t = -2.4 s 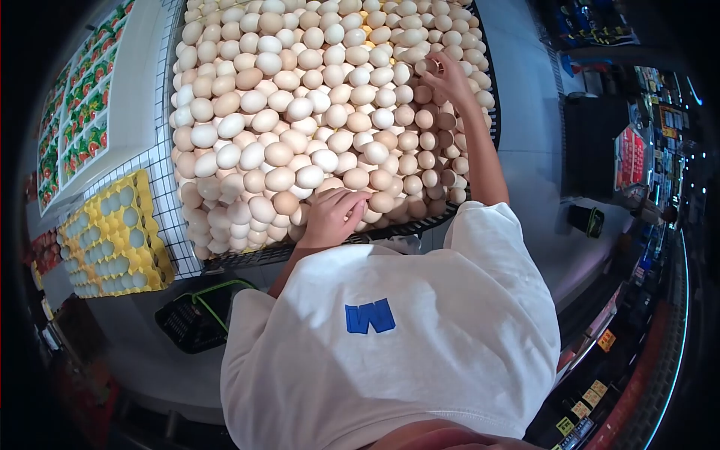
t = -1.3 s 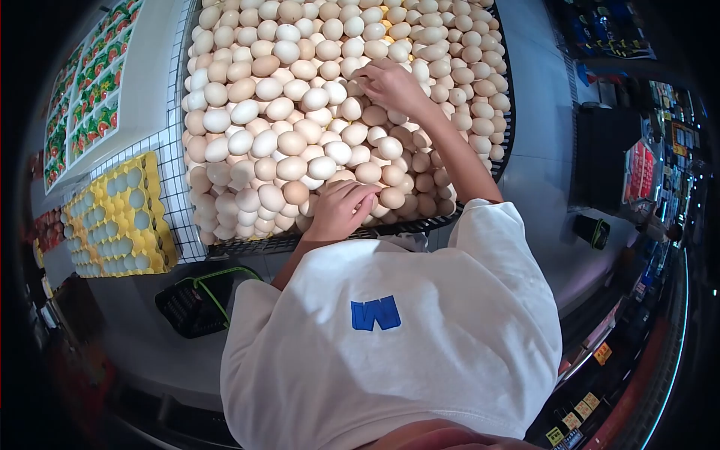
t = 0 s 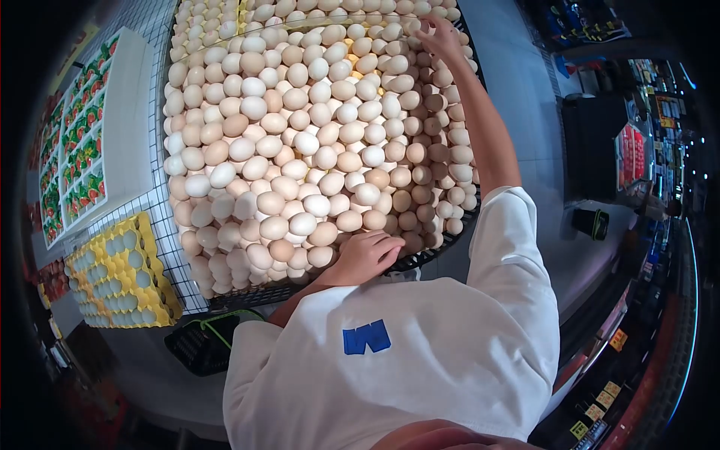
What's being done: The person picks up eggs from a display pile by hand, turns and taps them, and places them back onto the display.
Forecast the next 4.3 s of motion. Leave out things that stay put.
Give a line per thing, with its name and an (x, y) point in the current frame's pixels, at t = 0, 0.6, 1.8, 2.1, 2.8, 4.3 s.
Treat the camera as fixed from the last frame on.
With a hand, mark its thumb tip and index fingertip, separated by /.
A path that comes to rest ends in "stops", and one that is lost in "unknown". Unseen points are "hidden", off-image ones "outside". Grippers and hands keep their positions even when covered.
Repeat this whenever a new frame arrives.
white egg: hidden hidden hidden (267, 102) (341, 65) (415, 40)
right hand: (414, 30)/(421, 16) (409, 34)/(414, 21) (331, 85)/(325, 72) (266, 117)/(263, 102) (340, 75)/(340, 56) (415, 43)/(413, 28)

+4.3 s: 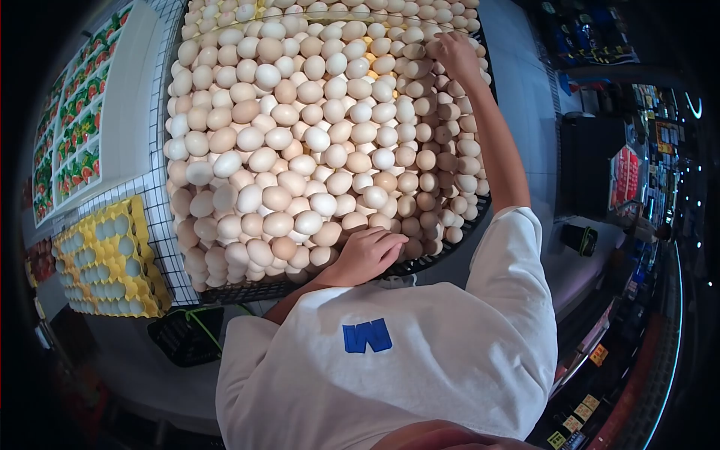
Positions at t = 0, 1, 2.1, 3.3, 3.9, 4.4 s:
cream egg: hidden (310, 87) (440, 67) stops
white egg: (268, 77) (268, 77) (268, 77) (268, 77) (286, 76) (440, 88)
right hand: (435, 50)/(435, 35) (312, 94)/(309, 73) (434, 70)/(440, 58) (288, 86)/(290, 72) (286, 80)/(295, 61) (443, 93)/(446, 77)

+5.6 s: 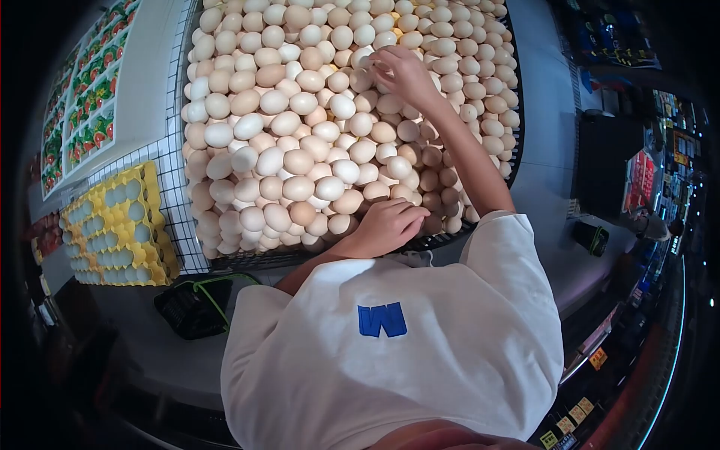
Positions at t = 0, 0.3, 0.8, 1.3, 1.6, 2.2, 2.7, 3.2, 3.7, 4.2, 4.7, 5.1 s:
beige egg: (297, 17) (297, 17) (297, 16) (371, 93) (438, 131) (480, 99) (467, 96) hidden hidden hidden hidden hidden
white egg: (300, 2) (300, 2) (300, 2) (300, 2) (300, 2) (300, 2) (300, 2) (300, 2) (300, 2) (299, 5) (406, 83) (470, 122)
left hand: (420, 219)/(424, 214) (418, 223)/(422, 214) (415, 225)/(421, 216) (422, 222)/(429, 217) (422, 218)/(427, 214) (414, 208)/(419, 200) (412, 207)/(416, 199) (414, 208)/(417, 200) (413, 207)/(418, 202) (411, 212)/(413, 208) (419, 212)/(425, 208) (417, 212)/(422, 206)
right hand: (373, 72)/(372, 63) (315, 49)/(318, 35) (290, 29)/(297, 11) (368, 101)/(365, 83) (436, 136)/(438, 118) (477, 104)/(484, 91) (466, 99)/(468, 84) (454, 99)/(457, 87) (335, 39)/(339, 27) (293, 14)/outside (402, 93)/(403, 68) (469, 129)/(475, 112)

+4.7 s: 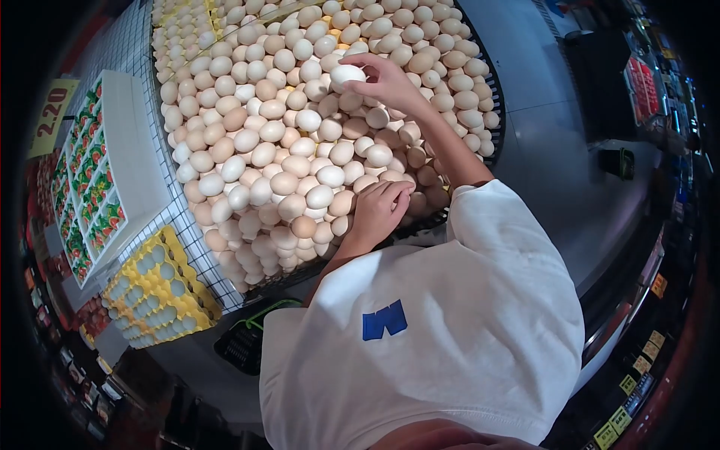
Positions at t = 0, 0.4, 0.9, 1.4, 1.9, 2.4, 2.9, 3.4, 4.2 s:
white egg: (348, 77) (431, 86) (429, 88) hidden hidden hidden hidden hidden hidden
cream egg: hidden hidden hidden hidden (220, 66) (215, 54) (233, 41) (384, 124) (455, 70)
right hand: (345, 87)/(340, 65) (432, 94)/(431, 75) (431, 94)/(429, 78) (314, 79)/(310, 69) (228, 54)/(224, 42) (229, 52)/(207, 59) (234, 54)/(233, 30) (379, 138)/(381, 111) (450, 79)/(450, 62)

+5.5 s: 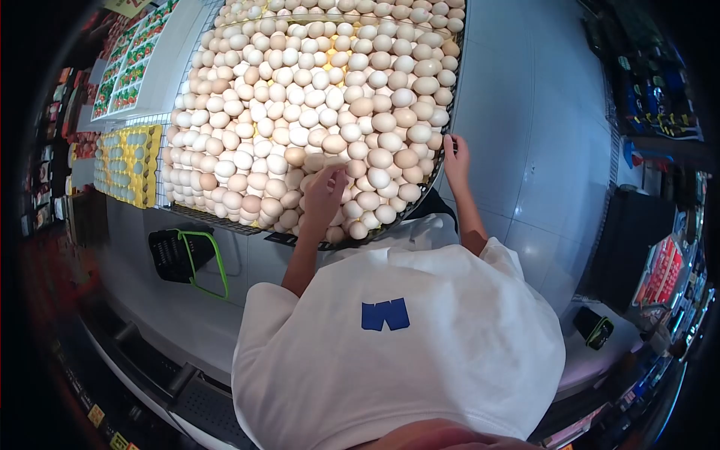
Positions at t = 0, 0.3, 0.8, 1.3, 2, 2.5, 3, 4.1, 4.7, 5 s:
white egg: hidden hidden hidden (316, 26) (349, 55) (369, 77) (337, 100) hidden hidden hidden
white egg: hidden hidden hidden hidden hidden hidden hidden (309, 49) (325, 28) (344, 21)
left hand: (342, 169)/(345, 163) (364, 138)/(363, 132) (393, 165)/(389, 159) (376, 182)/(372, 179) (399, 136)/(393, 136) (397, 131)/(390, 129) (395, 131)/(388, 129) (361, 80)/(352, 80) (310, 67)/(303, 61) (317, 57)/(295, 61)
right hand: (447, 135)/(448, 135) (466, 85)/(466, 90) (338, 44)/(333, 39) (320, 31)/(315, 26) (358, 58)/(339, 55) (377, 82)/(357, 78) (346, 99)/(325, 106) (314, 55)/(302, 48) (330, 31)/(319, 25) (348, 21)/(336, 17)

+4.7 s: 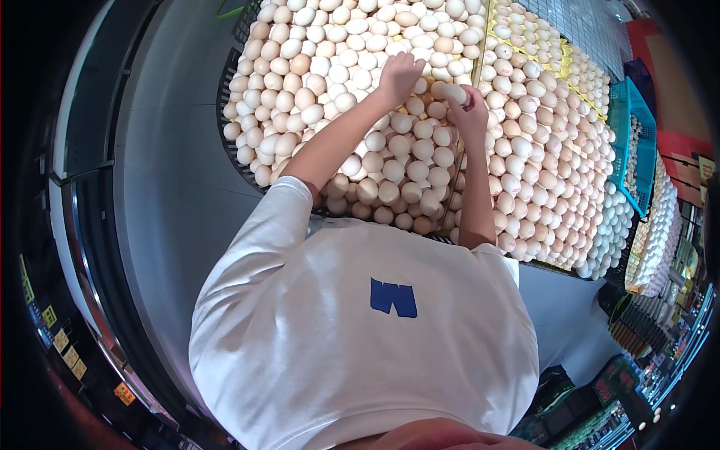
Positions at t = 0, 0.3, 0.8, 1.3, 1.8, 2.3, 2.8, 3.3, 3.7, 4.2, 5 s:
white egg: (453, 93) (462, 115) (462, 127) (445, 132) (364, 133) (357, 136) (358, 135) (358, 135) (361, 138) (373, 193) (359, 154)
white egg: (409, 63) (398, 70) (318, 94) stops
white egg: hidden hidden hidden hidden hidden hidden hidden (420, 65) (416, 123) (389, 194) (398, 175)
left hand: (408, 77)/(414, 70) (404, 79)/(399, 57) (326, 103)/(317, 88) (326, 104)/(320, 86) (317, 127)/(316, 114) (326, 139)/(326, 126) (344, 144)/(344, 127) (345, 145)/(346, 130) (365, 145)/(364, 125) (365, 200)/(358, 184) (370, 163)/(346, 148)
right hand: (447, 97)/(458, 87) (459, 118)/(469, 107) (458, 131)/(468, 119) (440, 139)/(451, 123) (362, 141)/(363, 121) (357, 150)/(357, 130) (429, 71)/(432, 55) (422, 62)/(423, 42) (413, 133)/(427, 107) (371, 209)/(377, 176) (396, 188)/(402, 167)

